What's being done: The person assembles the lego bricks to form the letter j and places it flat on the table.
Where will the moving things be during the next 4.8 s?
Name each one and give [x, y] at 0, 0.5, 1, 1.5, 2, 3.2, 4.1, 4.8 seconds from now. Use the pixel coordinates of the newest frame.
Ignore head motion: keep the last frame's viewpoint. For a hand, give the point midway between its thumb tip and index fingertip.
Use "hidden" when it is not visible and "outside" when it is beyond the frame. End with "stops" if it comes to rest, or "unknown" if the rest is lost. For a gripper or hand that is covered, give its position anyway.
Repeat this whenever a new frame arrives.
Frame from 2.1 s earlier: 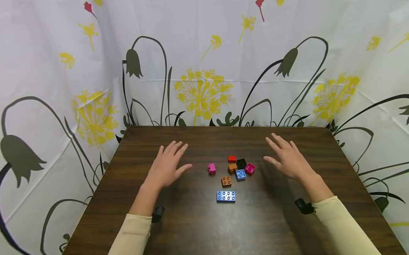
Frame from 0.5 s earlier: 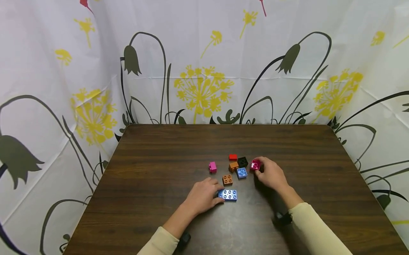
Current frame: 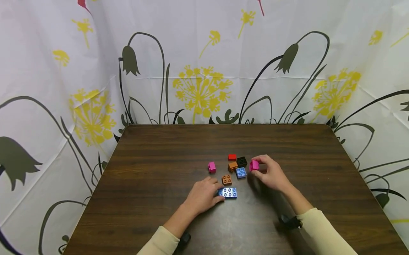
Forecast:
pink square lego brick: [254, 165] [240, 187] [237, 190] stops
pink square lego brick: [212, 167] [212, 167] [212, 167] [212, 167] [212, 167] [212, 166] [217, 187] [218, 191]
left hand: [216, 192] [216, 191] [216, 191] [217, 191] [217, 191] [204, 167] [213, 186] [215, 189]
right hand: [243, 166] [229, 184] [226, 189] [226, 190] [227, 189] stops

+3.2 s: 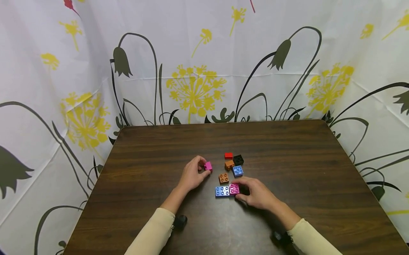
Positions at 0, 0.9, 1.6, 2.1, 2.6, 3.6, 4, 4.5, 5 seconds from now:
pink square lego brick: [208, 166] [214, 187] [215, 190] stops
light blue square lego brick: [238, 171] [238, 171] [238, 171] [238, 171] [238, 171] [238, 172] [238, 172] [243, 171] [248, 170]
left hand: [200, 167] [210, 186] [211, 189] stops

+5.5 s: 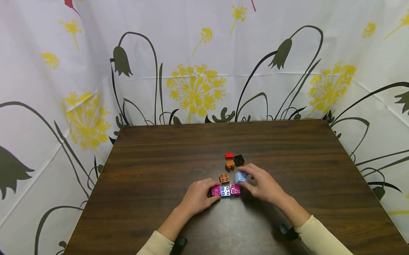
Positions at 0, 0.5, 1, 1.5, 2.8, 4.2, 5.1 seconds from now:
light blue square lego brick: [241, 177] [237, 185] stops
right hand: [230, 176] [226, 185] [225, 186] [225, 186] [224, 187] [221, 166] [227, 166]

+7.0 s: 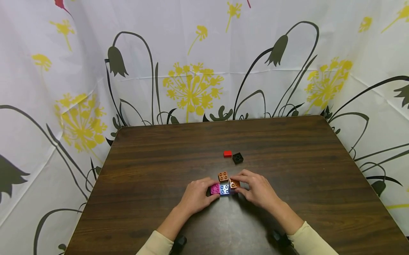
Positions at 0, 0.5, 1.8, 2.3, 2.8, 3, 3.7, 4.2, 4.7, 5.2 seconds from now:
orange square lego brick: [223, 176] [223, 176] [223, 176] [223, 176] [223, 177] [225, 174] [229, 173] [232, 170] [235, 174] [234, 180]
right hand: [224, 183] [224, 183] [229, 177] [222, 173] [220, 175] [220, 175] [222, 174] [224, 169] [228, 174] [227, 181]

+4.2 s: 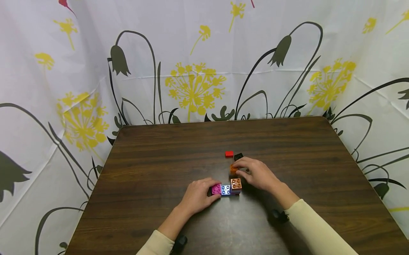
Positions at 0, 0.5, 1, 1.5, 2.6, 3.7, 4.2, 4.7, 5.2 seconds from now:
orange square lego brick: [234, 170] [237, 175] [236, 181] stops
right hand: [226, 170] [230, 175] [228, 182] [229, 184] [228, 185] [228, 186] [227, 183] [237, 162] [231, 159]

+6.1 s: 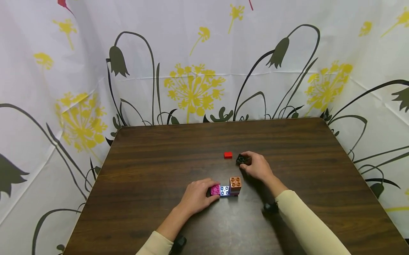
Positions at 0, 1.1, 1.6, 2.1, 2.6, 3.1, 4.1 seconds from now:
black square lego brick: [242, 160] [250, 159] [241, 165] [237, 175] [235, 179] stops
right hand: [233, 159] [239, 155] [231, 164] [226, 174] [225, 177] [226, 179] [226, 181]

